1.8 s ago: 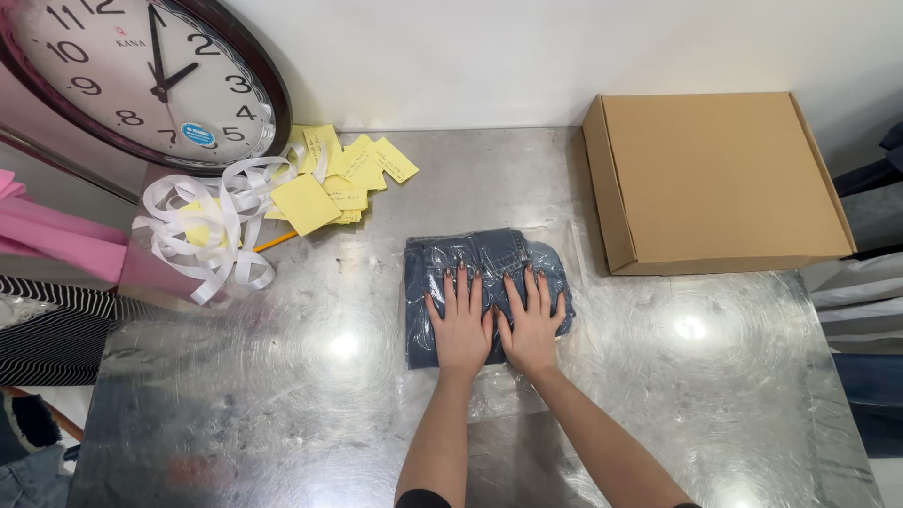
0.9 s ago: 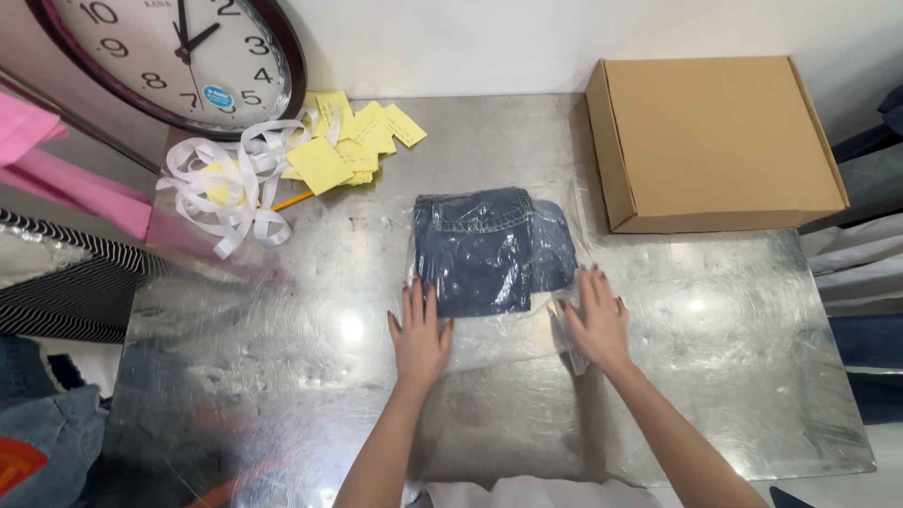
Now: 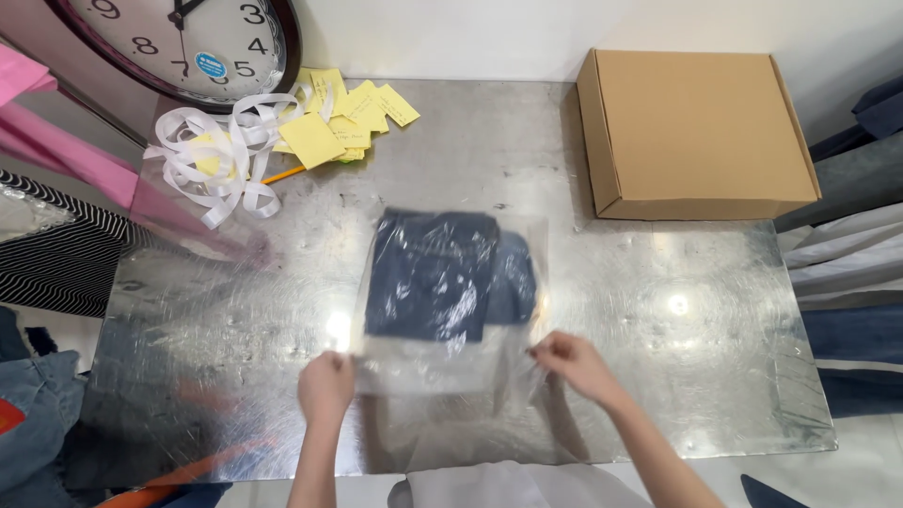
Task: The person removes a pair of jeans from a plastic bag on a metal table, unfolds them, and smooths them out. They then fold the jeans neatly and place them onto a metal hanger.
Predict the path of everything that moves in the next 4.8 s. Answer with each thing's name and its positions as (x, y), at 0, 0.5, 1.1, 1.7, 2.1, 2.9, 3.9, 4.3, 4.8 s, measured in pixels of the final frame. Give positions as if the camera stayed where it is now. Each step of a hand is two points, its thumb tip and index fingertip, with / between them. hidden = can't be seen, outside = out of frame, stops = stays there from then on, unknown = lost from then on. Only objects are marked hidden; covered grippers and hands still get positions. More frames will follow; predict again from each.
blue denim jeans: (447, 277) (394, 264) stops
clear plastic bag: (451, 303) (453, 316) (426, 314) (421, 304) (433, 296) (441, 299) (449, 283) (450, 284) (457, 281)
left hand: (341, 360)/(348, 376) (453, 286)/(437, 254) (421, 279)/(404, 246) (408, 268)/(391, 237) (401, 264)/(385, 233) (447, 231)/(429, 206) (557, 196)/(551, 200) (553, 187)/(545, 193) (538, 173)/(533, 182)
right hand: (534, 354)/(536, 363) (534, 317)/(533, 318) (519, 303)/(520, 297) (519, 302)/(515, 304) (552, 280)/(552, 285) (553, 209)/(550, 210) (561, 203)/(557, 201) (561, 233)/(556, 234) (572, 323)/(570, 333)

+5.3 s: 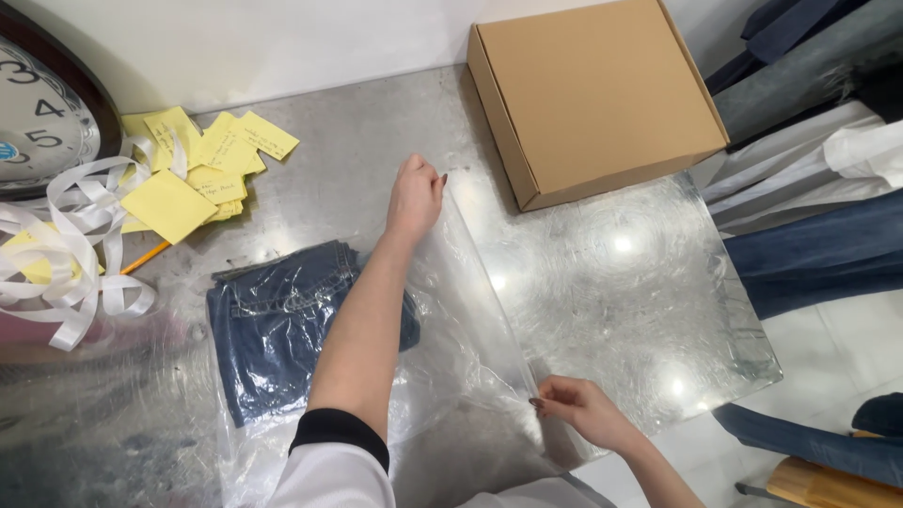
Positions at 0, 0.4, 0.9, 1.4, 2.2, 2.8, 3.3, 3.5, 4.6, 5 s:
blue denim jeans: (299, 330) (299, 330) (299, 330) (299, 330) (295, 343) (274, 364) (277, 359) (316, 357) (462, 330) (543, 300)
clear plastic bag: (388, 325) (382, 337) (374, 341) (361, 348) (341, 378) (370, 352) (372, 353) (366, 356) (320, 385) (311, 395)
left hand: (440, 176)/(433, 192) (516, 257)/(487, 281) (510, 330)/(494, 339) (484, 358)/(482, 366) (361, 402)/(357, 404) (207, 382)/(206, 387) (191, 381)/(198, 391) (164, 394)/(174, 401) (257, 404)/(220, 379) (244, 413)/(206, 390)
right hand: (538, 404)/(544, 414) (535, 389)/(542, 405) (534, 384)/(542, 404) (501, 339)/(511, 342) (359, 338)/(382, 303) (269, 365)/(315, 320) (270, 357)/(314, 302) (338, 360)/(374, 316) (495, 336)/(505, 296) (593, 301)/(598, 279)

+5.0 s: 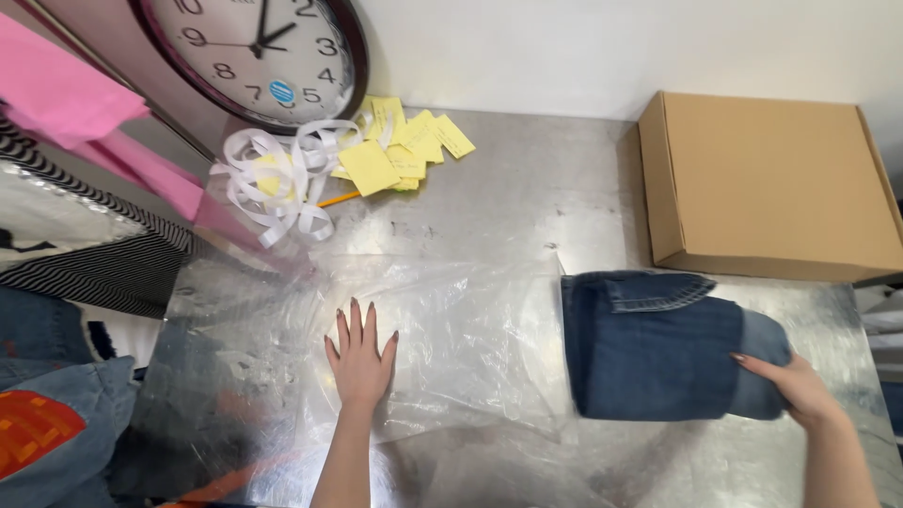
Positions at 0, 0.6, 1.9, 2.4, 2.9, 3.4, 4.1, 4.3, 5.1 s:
blue denim jeans: (670, 347) (653, 336) stops
clear plastic bag: (440, 346) (437, 343) (427, 340) (427, 340) (434, 338) (377, 383) (314, 415) (278, 425) (254, 367)
left hand: (394, 335)/(372, 306) (360, 391)/(333, 364) (344, 288)/(329, 265) (335, 291)/(316, 270) (338, 299)/(312, 285) (251, 418)/(243, 423) (445, 479)/(404, 416) (394, 438)/(364, 407) (354, 350)/(314, 323)
right hand: (738, 359)/(743, 343) (466, 346)/(466, 301) (456, 327)/(473, 288) (460, 285)/(478, 254) (507, 276)/(531, 245) (466, 286)/(481, 254) (442, 330)/(456, 336) (375, 328)/(402, 326) (479, 338)/(479, 312)

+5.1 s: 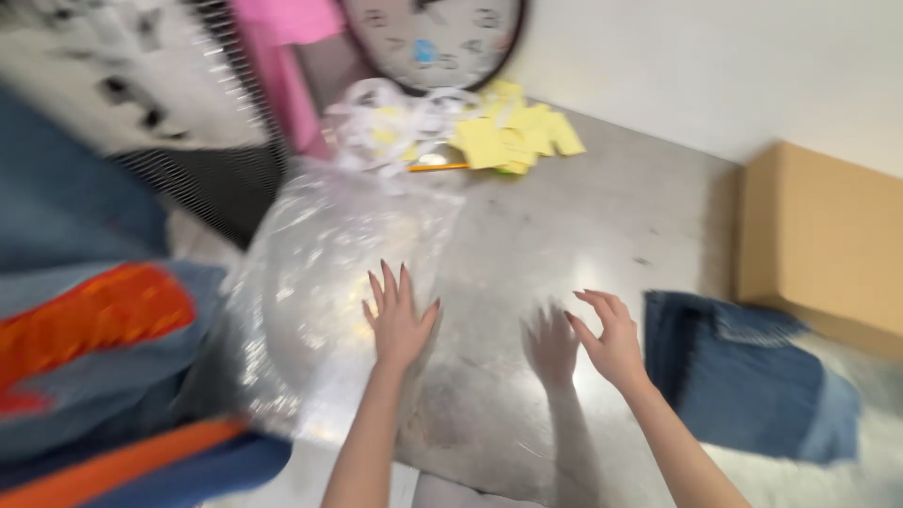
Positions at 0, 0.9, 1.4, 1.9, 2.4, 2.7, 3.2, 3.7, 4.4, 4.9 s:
blue denim jeans: (745, 378) (765, 377) (749, 377) (645, 341) (629, 329) (619, 325) (619, 333) (678, 349) (677, 358) (661, 357)
clear plastic bag: (336, 296) (370, 286) stops
left hand: (438, 303)/(403, 268) (734, 366)/(694, 342) (709, 373)/(691, 369) (606, 366)/(596, 414) (537, 354)/(531, 349) (551, 369)/(547, 331) (555, 366)/(545, 330) (543, 362)/(537, 325) (552, 359)/(541, 321) (525, 352)/(518, 316)
right hand: (571, 319)/(575, 295) (790, 403)/(843, 413) (753, 391)/(809, 386) (628, 327)/(641, 273) (558, 367)/(579, 311) (571, 365)/(579, 305) (608, 369)/(605, 326) (795, 435)/(811, 403) (654, 387)/(693, 341) (761, 417)/(743, 361)

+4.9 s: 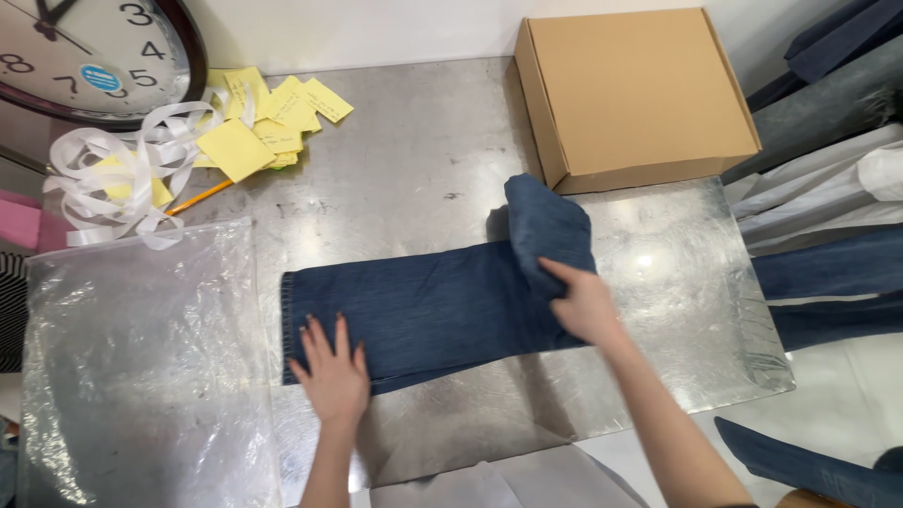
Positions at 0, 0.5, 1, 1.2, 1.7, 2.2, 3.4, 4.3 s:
blue denim jeans: (459, 296) (477, 301) (485, 304) (483, 303) (501, 304) (523, 298) (523, 298) (519, 312)
left hand: (359, 345)/(338, 314) (356, 343)/(315, 325) (429, 311)/(401, 282) (431, 312)/(398, 281) (432, 310)/(399, 279) (432, 311)/(401, 282) (414, 344)/(390, 315) (318, 360)/(321, 374)
right hand: (566, 304)/(541, 259) (666, 297)/(693, 273) (588, 314)/(602, 264) (634, 304)/(626, 274) (782, 294)/(805, 291) (555, 278)/(576, 249) (551, 279)/(571, 253) unknown

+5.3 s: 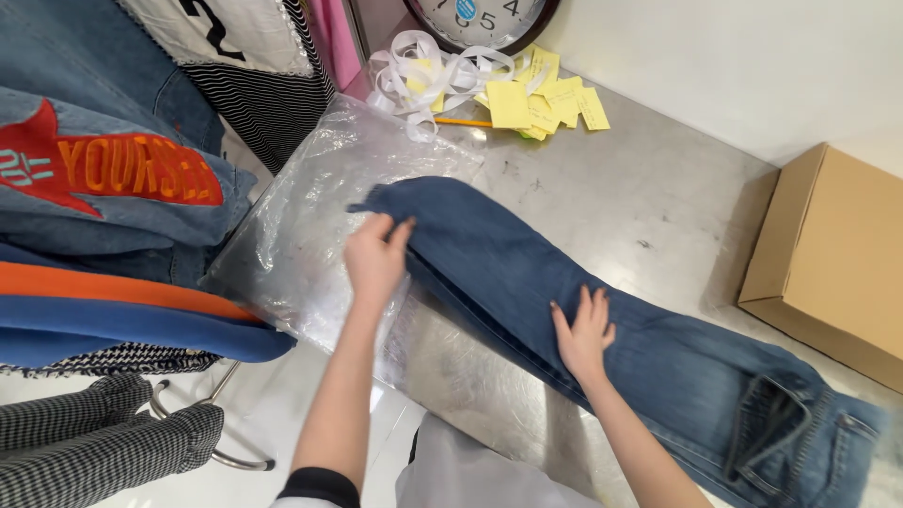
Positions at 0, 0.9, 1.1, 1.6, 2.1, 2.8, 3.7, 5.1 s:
blue denim jeans: (593, 327) (502, 297) (499, 298) (510, 300) (541, 321) stops
left hand: (410, 222)/(398, 237) (577, 317)/(570, 278) (581, 315)/(577, 276) (585, 313)/(580, 277) (592, 314)/(583, 277) (593, 315)/(584, 276) (645, 333)/(648, 297) (540, 391)/(557, 348)
right hand: (555, 306)/(583, 288) (657, 396)/(729, 363) (654, 396)/(725, 363) (712, 408)/(744, 351) outside (818, 432)/(859, 427) (818, 418)/(863, 413) (743, 490)/(780, 459)

